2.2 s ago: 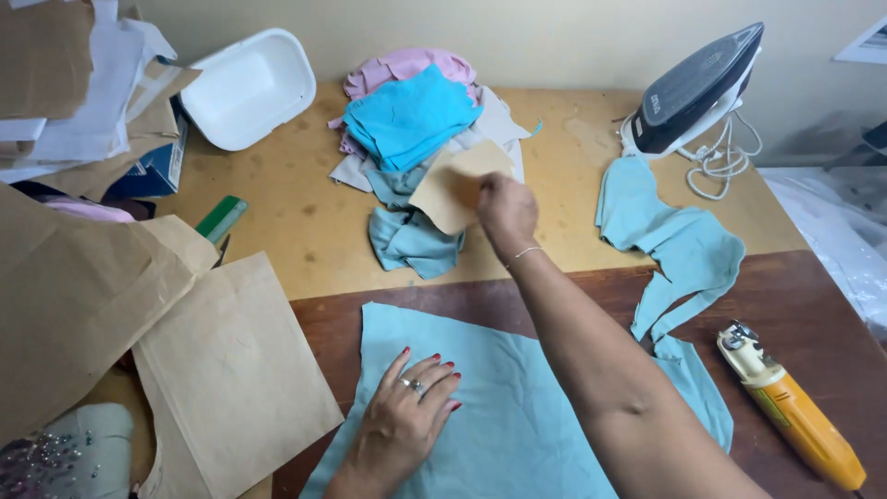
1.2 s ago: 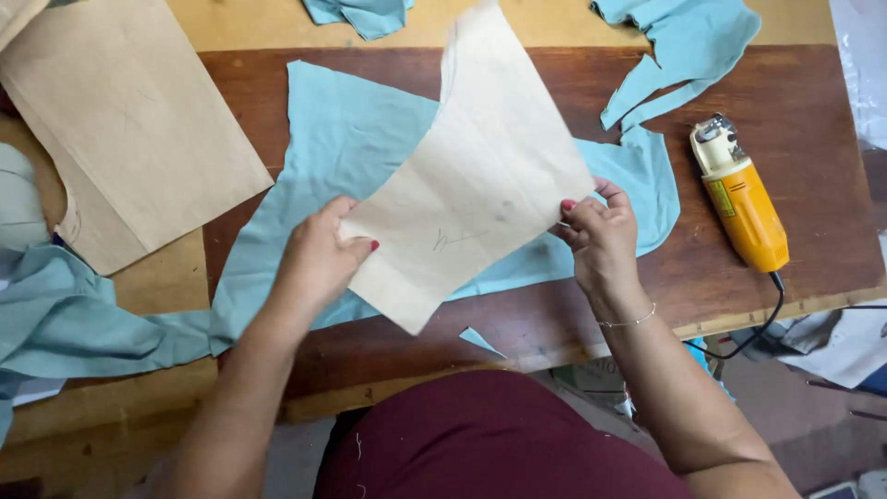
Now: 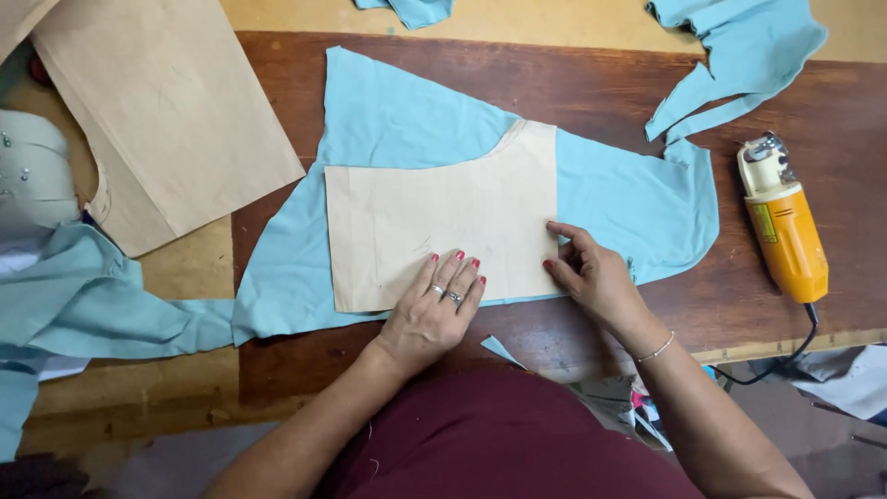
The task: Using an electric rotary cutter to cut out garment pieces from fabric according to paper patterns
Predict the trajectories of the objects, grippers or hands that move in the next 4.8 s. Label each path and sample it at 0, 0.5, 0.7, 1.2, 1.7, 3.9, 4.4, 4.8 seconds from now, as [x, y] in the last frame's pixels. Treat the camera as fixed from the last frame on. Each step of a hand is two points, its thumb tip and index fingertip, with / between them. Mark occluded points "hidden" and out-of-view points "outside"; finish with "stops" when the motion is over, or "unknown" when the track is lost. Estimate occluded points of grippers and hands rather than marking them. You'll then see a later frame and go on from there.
tan paper pattern with long curve and white tape: [443, 225] [445, 230] [444, 230] [443, 237] [443, 238] [440, 113] stops
small cut light blue fabric panel: hidden hidden hidden outside outside outside [276, 451] [409, 291]
large tapered light blue fabric: [430, 139] [430, 139] [430, 139] [413, 142] [578, 227] stops
left hand: [476, 303]/[481, 280] [323, 314]/[337, 300] [330, 311]/[327, 288] [347, 290]/[323, 263] [465, 321]/[463, 275] outside [286, 464]/[280, 421] [339, 298]/[325, 269]
right hand: [551, 264]/[552, 227] [554, 263]/[551, 225] [553, 267]/[549, 227] [543, 272]/[538, 231] [549, 273]/[549, 235] [551, 273]/[554, 238] [346, 441]/[328, 381] [454, 207]/[452, 206]

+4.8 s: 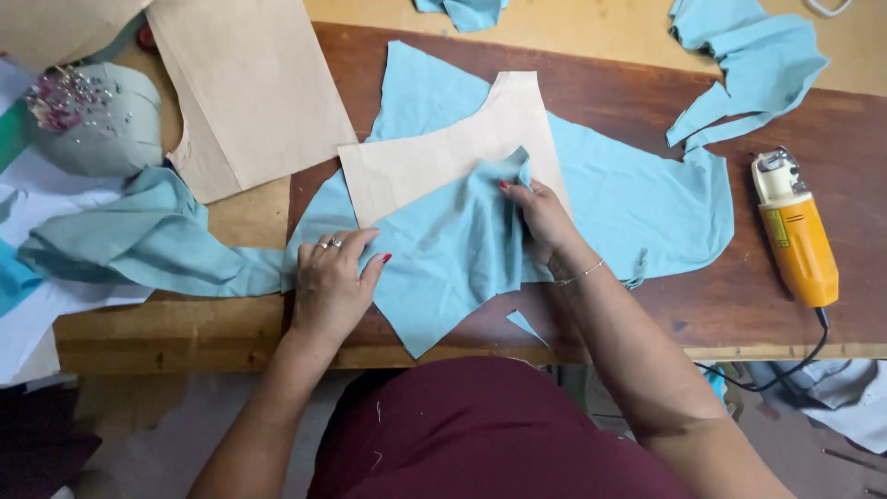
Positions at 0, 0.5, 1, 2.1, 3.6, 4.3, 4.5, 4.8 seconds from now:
rectangular tan paper pattern with short curved notch: [252, 90] [252, 90] [252, 90] [255, 69] [448, 200] [451, 197] [479, 173] [428, 29]
small cut light blue fabric panel: [450, 256] [455, 233] [438, 198] [438, 209] stops
left hand: [384, 261]/[375, 232] [373, 237]/[363, 233] [354, 237]/[319, 200] [280, 183]/[271, 156] [395, 275]/[384, 250] [400, 282]/[391, 256] [395, 279]/[391, 260] [366, 301]/[368, 296]
right hand: [494, 187]/[492, 187] [554, 179]/[548, 168] [541, 192]/[549, 158] [559, 239]/[567, 206] [530, 180]/[535, 168] [549, 210]/[557, 202] [578, 182]/[578, 182] [512, 118]/[513, 114]

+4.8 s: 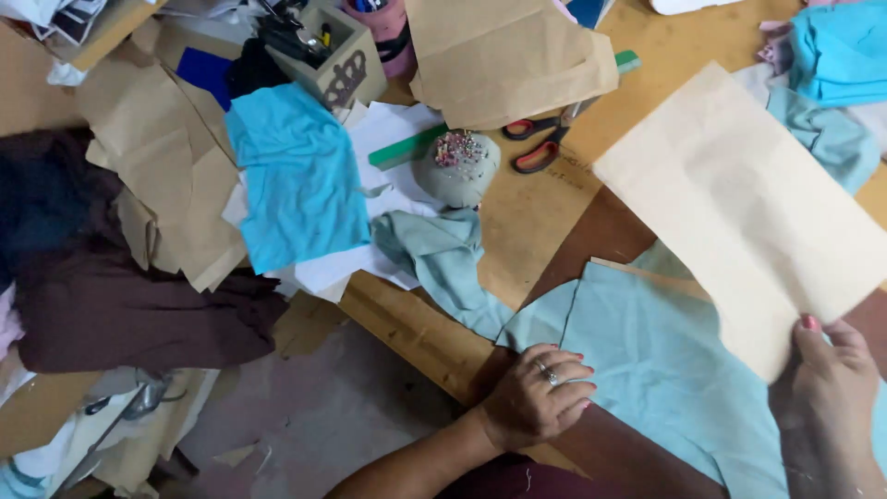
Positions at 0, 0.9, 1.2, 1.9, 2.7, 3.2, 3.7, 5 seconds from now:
tan paper pattern with long curve and white tape: [644, 274] [644, 274] [644, 274] [644, 274] [726, 292] [828, 290] [818, 320] outside
rectangular tan paper pattern with short curved notch: [748, 208] outside outside [779, 172] [649, 185] stops
small cut light blue fabric panel: [665, 360] [665, 360] [665, 360] [665, 360] [662, 374] [670, 354] hidden [649, 414]
left hand: [583, 394]/[583, 390] [551, 309]/[561, 305] [578, 312]/[590, 308] [600, 294]/[607, 280] [609, 312]/[608, 294] [598, 298]/[597, 281] unknown
right hand: [791, 314]/[794, 310] outside outside [764, 274]/[765, 272] [779, 298]/[798, 302] outside [825, 446]/[814, 428] outside

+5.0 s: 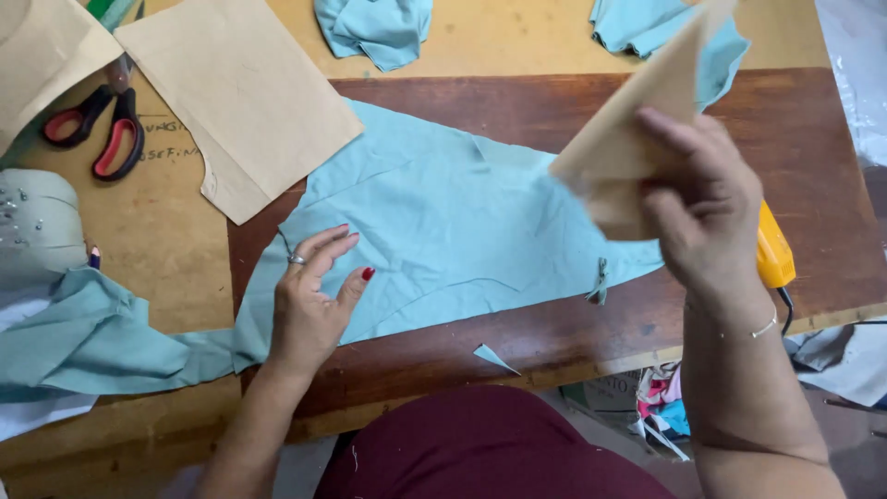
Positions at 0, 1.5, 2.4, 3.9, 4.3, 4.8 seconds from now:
tan paper pattern with long curve and white tape: [644, 125] [403, 218] [405, 228] outside stops
rectangular tan paper pattern with short curved notch: [238, 94] [238, 94] [238, 94] [400, 144] [439, 233] [437, 229]
small cut light blue fabric panel: [430, 243] [430, 243] [430, 243] outside outside outside
left hand: [357, 266]/[344, 231] [341, 265]/[311, 260] [342, 293]/[310, 274] [2, 353]/outside [403, 328]/[404, 311] [414, 309]/[422, 297]
right hand: [667, 201]/[646, 127] [523, 244]/[518, 223] [526, 239]/[512, 218] [509, 137]/[507, 127] [523, 176]/[518, 168] [516, 165]/[515, 152]

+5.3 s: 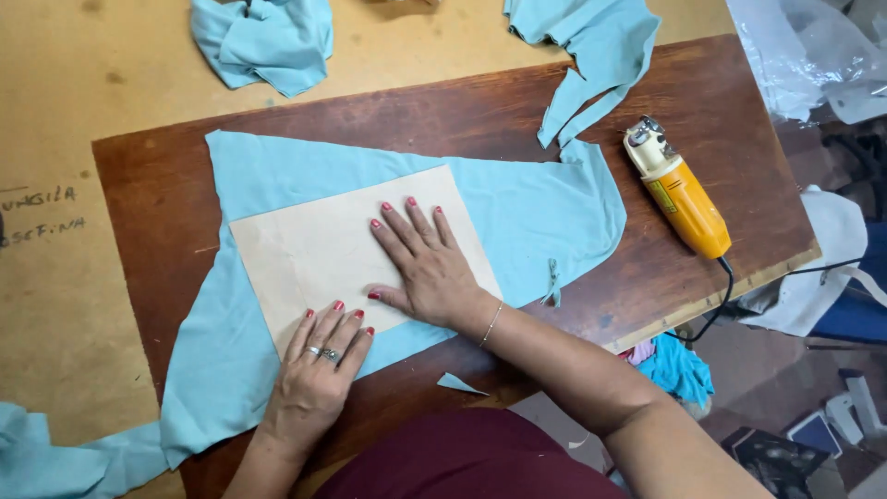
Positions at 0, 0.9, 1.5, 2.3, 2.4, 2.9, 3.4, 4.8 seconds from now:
rectangular tan paper pattern with short curved notch: [353, 263] [366, 264] [365, 261] [373, 263] [379, 263] [363, 266] [363, 266] [401, 263]
sewing pin: hidden hidden hidden hidden hidden hidden outside [325, 234]
left hand: [352, 343]/[369, 333] [320, 277]/[266, 216] [307, 324]/[270, 285] [333, 347]/[297, 306] [331, 346]/[300, 306] [388, 328]/[364, 287] [316, 360]/[313, 332] [281, 248]/[250, 233]
right hand: [373, 289]/[375, 220] [421, 241]/[439, 184] [490, 232]/[502, 219] [479, 253]/[488, 244] [483, 256]/[485, 246] [365, 267]/[355, 241] outside [311, 234]/[322, 231]

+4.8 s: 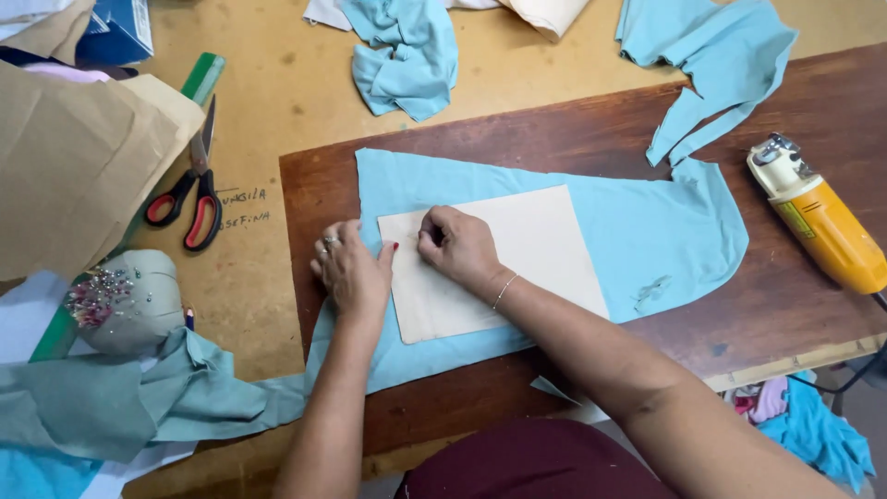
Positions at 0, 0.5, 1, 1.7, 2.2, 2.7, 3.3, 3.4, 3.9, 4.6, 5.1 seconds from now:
sewing pin: [431, 234] [419, 232] [419, 232] stops
sewing pin: hidden hidden hidden hidden hidden hidden [92, 359] [320, 341] [626, 239] [580, 249] [574, 214]
left hand: [393, 245]/[370, 230] [402, 237]/[388, 235] [398, 231]/[390, 231] [407, 227]/[399, 212] [453, 268]/[436, 219] [317, 278]/[285, 258] [138, 353]/[142, 347] [311, 359]/[310, 348] [555, 275]/[555, 266] [564, 296]/[551, 242] [567, 295]/[555, 235]
right hand: [419, 233]/[427, 232] [423, 237]/[429, 237] [424, 235]/[428, 233] [426, 231]/[427, 230] [459, 255]/[457, 215] [602, 238]/[616, 199] [526, 335]/[514, 332] [507, 360]/[487, 358] [634, 241]/[622, 239] [597, 248]/[589, 244] [593, 213]/[585, 215]

